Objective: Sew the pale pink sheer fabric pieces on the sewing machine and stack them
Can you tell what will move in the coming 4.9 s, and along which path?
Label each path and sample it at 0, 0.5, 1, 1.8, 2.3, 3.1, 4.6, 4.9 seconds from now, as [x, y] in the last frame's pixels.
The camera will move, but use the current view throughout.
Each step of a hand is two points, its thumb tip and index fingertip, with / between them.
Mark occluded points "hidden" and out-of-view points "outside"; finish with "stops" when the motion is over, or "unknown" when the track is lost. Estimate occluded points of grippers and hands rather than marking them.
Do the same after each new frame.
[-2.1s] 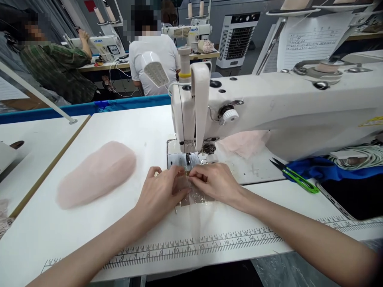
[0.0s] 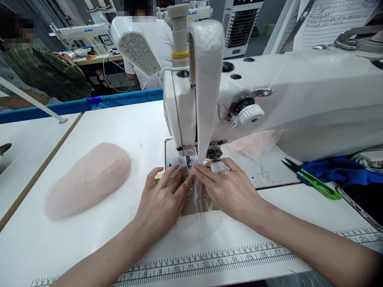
pale pink sheer fabric piece: [199, 198] [197, 199] [196, 199] [194, 176] [192, 190] [193, 183] [192, 179] [192, 173]
left hand: [188, 187]/[195, 174] [186, 183]/[194, 171] [190, 238]/[191, 224] [192, 181]/[179, 195] [192, 210]/[195, 203] [187, 199]/[197, 188] [186, 195]/[197, 184] [185, 187]/[195, 176]
right hand: [207, 179]/[198, 173] [207, 176]/[198, 171] [214, 213]/[214, 212] [209, 173]/[204, 176] [207, 195]/[206, 205] [205, 186]/[204, 195] [202, 183]/[201, 189] [204, 176]/[198, 181]

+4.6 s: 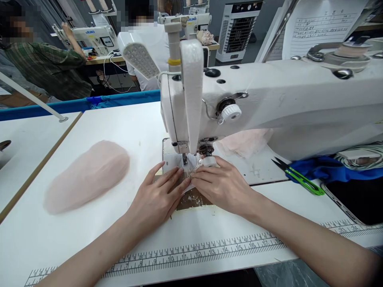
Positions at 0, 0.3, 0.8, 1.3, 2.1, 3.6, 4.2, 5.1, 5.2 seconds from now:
pale pink sheer fabric piece: [187, 175] [188, 170] [187, 167] [187, 166] [185, 163] [189, 184] [191, 185] [188, 182] [188, 182]
left hand: [181, 189]/[192, 180] [180, 183]/[190, 173] [179, 180]/[191, 172] [179, 177]/[188, 168] [179, 175]/[187, 166] [183, 182]/[190, 172] [189, 190]/[192, 169] [180, 190]/[188, 183] [181, 188]/[188, 182]
right hand: [196, 178]/[196, 185] [198, 172]/[193, 178] [200, 169]/[192, 175] [201, 167]/[192, 171] [201, 165]/[191, 169] [192, 176]/[193, 170] [194, 173]/[192, 165] [187, 209]/[192, 185] [188, 211]/[191, 184]

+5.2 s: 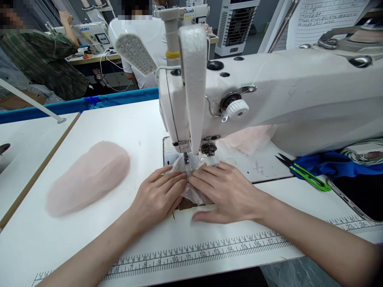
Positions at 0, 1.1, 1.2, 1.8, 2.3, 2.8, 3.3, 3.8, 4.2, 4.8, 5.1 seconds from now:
pale pink sheer fabric piece: [190, 182] [191, 180] [191, 180] [190, 178] [189, 172] [188, 166] [187, 164] [183, 160] [184, 161] [165, 220] [181, 212]
left hand: [184, 188]/[191, 182] [184, 186]/[191, 176] [184, 185]/[191, 175] [183, 189]/[192, 177] [181, 186]/[191, 175] [185, 182]/[190, 168] [186, 187]/[189, 171] [186, 179]/[186, 161] [185, 176]/[184, 158] [192, 211]/[209, 204] [181, 188]/[178, 190]
right hand: [191, 211]/[193, 183] [199, 183]/[194, 186] [200, 182]/[193, 185] [199, 181]/[193, 181] [200, 179]/[192, 178] [200, 174]/[192, 172] [202, 178]/[190, 174] [203, 170]/[190, 166] [206, 166]/[199, 167] [212, 162]/[203, 165] [194, 179]/[194, 176]

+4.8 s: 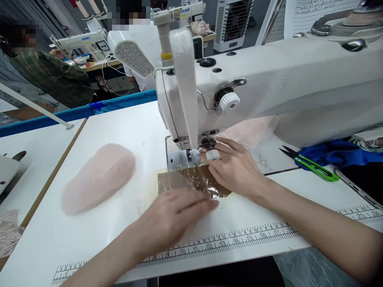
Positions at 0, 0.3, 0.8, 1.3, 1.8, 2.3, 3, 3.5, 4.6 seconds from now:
pale pink sheer fabric piece: [171, 214] [186, 206] [182, 195] [183, 189] [187, 194] [189, 194] [188, 192] [185, 201] [192, 187]
left hand: [196, 205]/[212, 197] [185, 183]/[182, 186] [187, 181]/[184, 183] [179, 186]/[183, 184] [191, 181]/[192, 181] [189, 181]/[192, 180] [188, 182]/[193, 179] [192, 192]/[195, 193] [191, 185]/[198, 174]
right hand: [214, 158]/[206, 161] [197, 174]/[197, 171] [190, 191]/[193, 189] [195, 183]/[197, 177] [195, 180]/[195, 183] [196, 181]/[194, 180] [194, 183]/[192, 185] [206, 193]/[199, 197] [197, 164]/[196, 165]

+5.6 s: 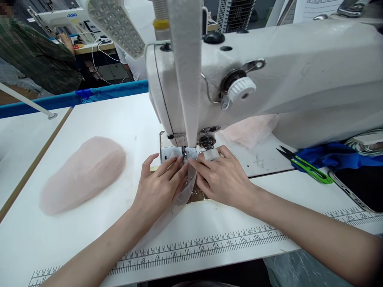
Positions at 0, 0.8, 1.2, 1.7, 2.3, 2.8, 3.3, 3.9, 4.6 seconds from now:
pale pink sheer fabric piece: [183, 191] [183, 189] [181, 190] [185, 170] [186, 165] [186, 172] [186, 171] [185, 162] [186, 163]
left hand: [183, 173]/[193, 164] [182, 173]/[193, 162] [182, 173]/[191, 163] [166, 182]/[177, 187] [183, 171]/[185, 177] [181, 186]/[189, 176] [181, 185]/[190, 175] [178, 171]/[188, 162] [179, 178]/[190, 168]
right hand: [198, 170]/[193, 165] [198, 169]/[194, 164] [199, 167]/[190, 162] [199, 171]/[196, 177] [202, 163]/[198, 168] [205, 174]/[198, 179] [205, 173]/[198, 179] [203, 165]/[197, 171] [198, 166]/[190, 167]

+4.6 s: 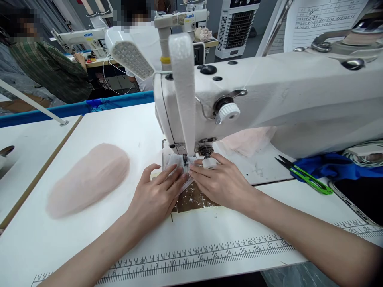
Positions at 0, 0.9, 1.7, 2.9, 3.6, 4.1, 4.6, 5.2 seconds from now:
left hand: [180, 185]/[191, 175] [178, 177]/[189, 170] [186, 184]/[185, 166] [174, 182]/[189, 171] [179, 183]/[191, 170] stops
right hand: [198, 174]/[190, 174] [197, 169]/[193, 173] [198, 166]/[192, 167] [195, 172]/[193, 162] [195, 171]/[193, 166] [194, 184]/[191, 173] [199, 177]/[193, 181] [197, 177]/[193, 179]

